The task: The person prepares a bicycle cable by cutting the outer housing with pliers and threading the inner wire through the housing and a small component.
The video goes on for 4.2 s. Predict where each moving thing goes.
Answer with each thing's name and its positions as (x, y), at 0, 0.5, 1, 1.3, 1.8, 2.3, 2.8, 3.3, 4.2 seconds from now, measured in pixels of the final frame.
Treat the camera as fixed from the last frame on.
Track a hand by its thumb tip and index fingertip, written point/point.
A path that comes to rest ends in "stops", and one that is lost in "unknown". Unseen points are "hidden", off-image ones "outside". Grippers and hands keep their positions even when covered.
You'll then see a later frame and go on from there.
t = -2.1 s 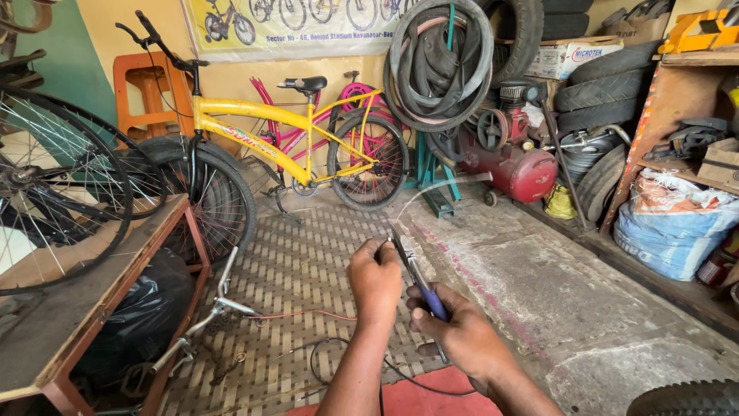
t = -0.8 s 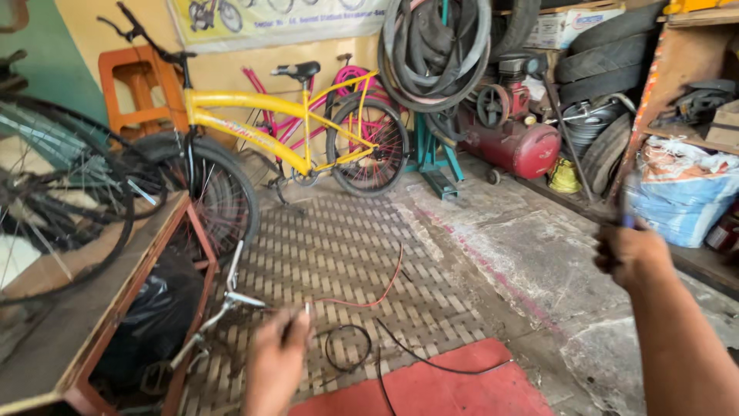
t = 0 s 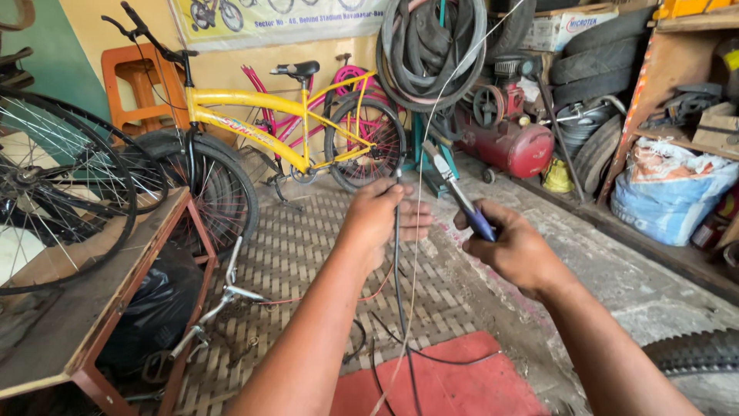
blue-handled pliers: (463, 201) (474, 198) (458, 225) (436, 219) (431, 229) (440, 237) (446, 235) (451, 268) (435, 278)
black cable housing: (397, 283) (410, 292) (424, 260) (408, 219) (405, 220) (364, 211) (389, 190) (402, 227) (399, 365)
thin metal inner wire: (418, 196) (427, 210) (408, 236) (403, 222) (395, 214) (358, 208) (389, 198) (387, 272) (379, 297)
left hand: (399, 186)/(411, 191) (428, 185)/(438, 190) (384, 153)/(393, 154) (368, 116)/(379, 114) (346, 94)/(354, 96) (251, 94)/(258, 91) (401, 202)/(412, 211) (380, 252)/(385, 253) (371, 243)/(376, 240)
right hand: (466, 249)/(461, 228) (473, 242)/(468, 220) (438, 232)/(426, 231) (417, 251)/(417, 239) (418, 261)/(420, 261) (430, 276)/(424, 271) (429, 259)/(428, 257) (439, 284)/(437, 284) (433, 307)/(426, 290)

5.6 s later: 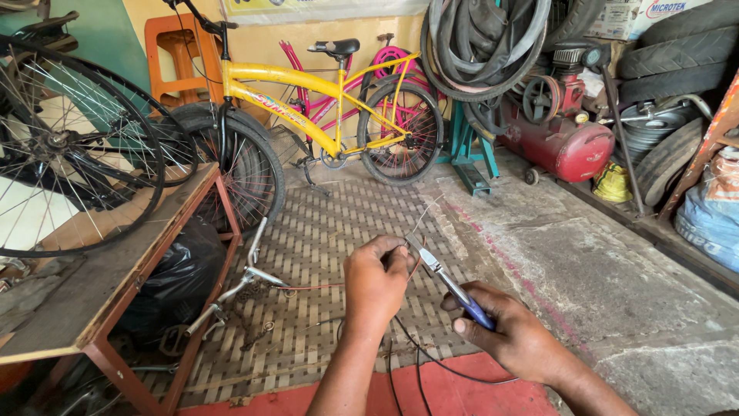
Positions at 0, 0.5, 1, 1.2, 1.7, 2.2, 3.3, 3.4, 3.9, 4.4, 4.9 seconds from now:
blue-handled pliers: (455, 290) (453, 288) (455, 289) (455, 289) (475, 365) outside stops
black cable housing: (419, 376) (419, 376) (419, 376) (419, 376) (419, 376) (419, 376) (560, 278) (575, 261) (559, 273) (568, 251) (537, 291)
thin metal inner wire: (406, 243) (408, 243) (403, 245) (403, 243) (399, 253) (383, 244) (365, 248) (386, 246) (549, 241) (541, 319) (538, 354)
left hand: (402, 245)/(406, 244) (404, 251)/(409, 248) (403, 252)/(406, 246) (397, 251)/(400, 250) (397, 259)/(398, 260) (387, 256)/(387, 253) (325, 214)/(330, 219) (367, 218)/(368, 223) (549, 259)/(551, 262) (557, 321)/(558, 317) (506, 260)/(506, 238)
right hand: (457, 325)/(447, 307) (457, 328)/(447, 309) (454, 327)/(451, 315) (462, 320)/(457, 309) (471, 381)/(476, 379) outside (556, 295)/(562, 291) (580, 290)/(586, 285) (583, 337)/(586, 324) (563, 283)/(550, 268) (534, 301)/(532, 306)

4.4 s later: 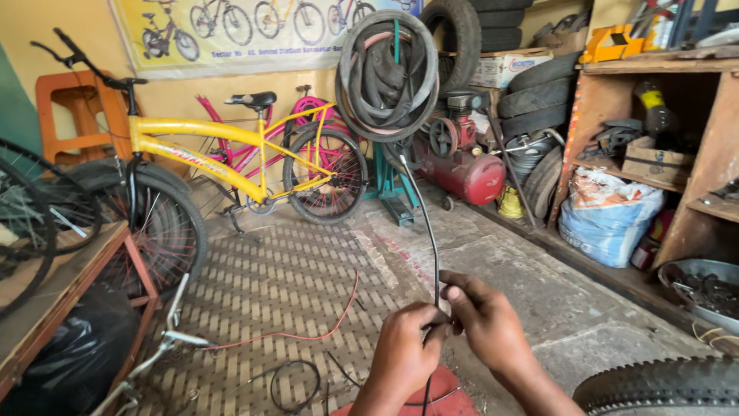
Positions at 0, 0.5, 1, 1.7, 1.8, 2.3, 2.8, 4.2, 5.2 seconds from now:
black cable housing: (436, 266) (421, 304) (398, 302) (419, 319) (417, 312) (364, 276) (405, 312) (417, 291) (378, 314)
thin metal inner wire: (432, 329) (432, 362) (432, 384) (453, 403) (456, 405) (474, 321) (454, 261) (551, 284) (494, 236)
left hand: (445, 328)/(445, 325) (398, 281)/(398, 261) (383, 276)/(385, 266) (408, 282)/(413, 282) (399, 280)/(408, 277) (373, 271)/(379, 262) (427, 307)/(425, 313) (346, 316)/(346, 308) (418, 297)/(428, 289)
right hand: (450, 294)/(441, 282) (429, 314)/(429, 318) (412, 317)/(401, 316) (414, 316)/(406, 304) (414, 313)/(401, 308) (492, 269)/(490, 259) (471, 271)/(461, 271) (563, 272)/(553, 274) (467, 277)/(468, 269)

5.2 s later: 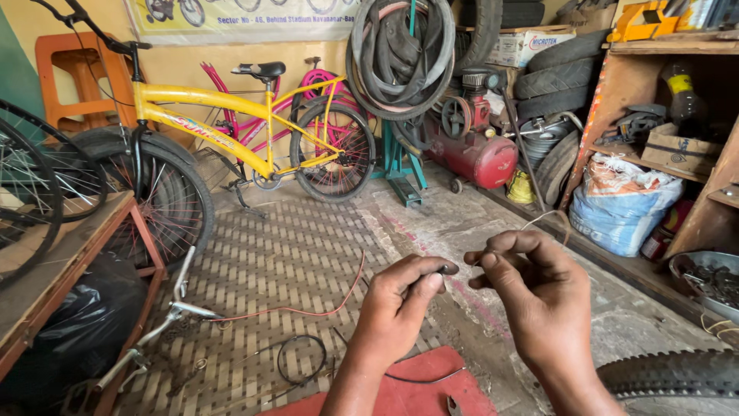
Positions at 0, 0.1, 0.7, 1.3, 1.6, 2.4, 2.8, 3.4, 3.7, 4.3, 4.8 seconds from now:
blue-handled pliers: (454, 407) (454, 407) (454, 407) (454, 407) (454, 407) (454, 407) outside outside (434, 314) (423, 267) (428, 269)
black cable housing: (398, 295) (378, 310) (413, 286) (413, 285) (412, 284) (386, 288) (321, 348) (319, 349) (323, 328) (368, 278) (368, 283)
thin metal inner wire: (545, 215) (558, 213) (618, 232) (619, 235) (613, 241) (545, 256) (530, 340) stops
left hand: (437, 279)/(448, 271) (442, 282)/(452, 274) (440, 284)/(449, 275) (444, 288)/(447, 275) (441, 287)/(445, 275) (411, 276)/(414, 264) (401, 277)/(402, 270) (397, 277)/(398, 272) (395, 258)/(396, 251) (401, 266)/(399, 255) (401, 272)/(399, 264)
right hand: (491, 260)/(491, 252) (491, 260)/(494, 256) (475, 279)/(506, 259) (476, 282)/(514, 263) (472, 283)/(509, 267) (461, 279)/(468, 265) outside outside (429, 359)/(425, 347) (466, 315)/(454, 267) (481, 316)/(459, 272)

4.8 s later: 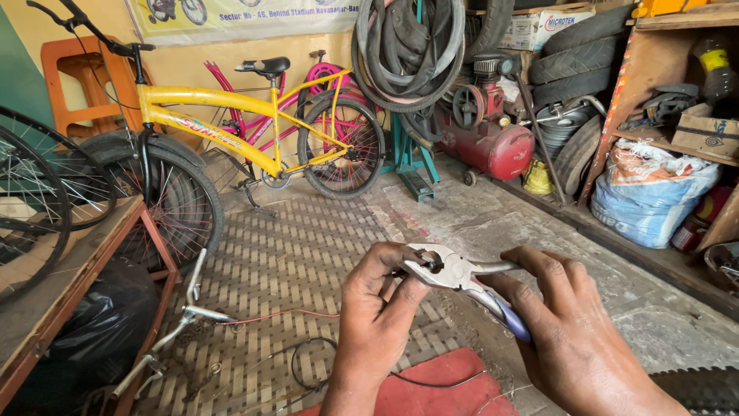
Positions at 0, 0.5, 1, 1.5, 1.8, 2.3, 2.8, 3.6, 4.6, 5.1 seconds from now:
blue-handled pliers: (471, 281) (482, 288) (478, 302) (481, 304) (497, 297) (516, 325) (516, 340) (441, 378) outside outside
black cable housing: (387, 283) (387, 287) (336, 323) (338, 329) (350, 279) (364, 272) (339, 286) outside (195, 362) (100, 350)
left hand: (427, 275)/(424, 266) (426, 278)/(428, 268) (427, 271)/(427, 265) (435, 266)/(434, 262) (486, 295)/(448, 265) (484, 299)/(467, 271) (474, 305)/(486, 300) (408, 333)/(388, 322) (183, 376)/(163, 379) (120, 322)/(128, 338)
right hand: (517, 322)/(492, 274) (515, 328)/(510, 260) (480, 348)/(482, 267) (477, 352)/(478, 301) (480, 323)/(489, 282) (473, 298)/(475, 277) (467, 302)/(470, 304) (454, 376)/(472, 347) (488, 364)/(479, 330) (469, 351)/(467, 335)

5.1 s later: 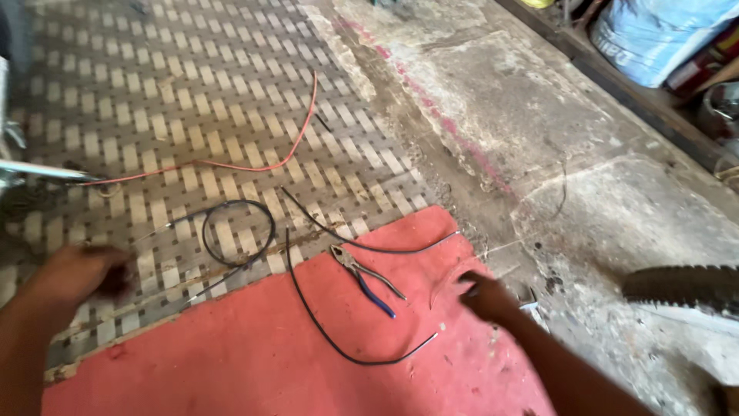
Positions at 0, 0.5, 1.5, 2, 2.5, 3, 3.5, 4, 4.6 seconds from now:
black cable housing: (110, 275) (326, 256) (451, 330) (453, 290) (445, 283) (447, 277) (389, 287) (415, 274) (377, 290)
thin metal inner wire: (520, 240) (520, 230) (521, 195) (661, 203) (650, 226) (686, 248) (671, 280) (639, 231) (573, 232)
left hand: (128, 252)/(136, 267) (341, 251)/(329, 262) (443, 255)/(459, 255) (467, 256)/(483, 239) (470, 257)/(482, 236) (479, 251)/(489, 231) (471, 246)/(475, 236) (467, 246)/(474, 239) (465, 238)/(463, 239)
right hand: (464, 300)/(464, 285) (471, 346)/(474, 345) (471, 231)/(470, 229) (518, 227)/(514, 224) (507, 240)/(506, 234) (508, 242)/(506, 238) (491, 241)/(489, 239) (503, 233)/(492, 228) (500, 230)/(486, 228)

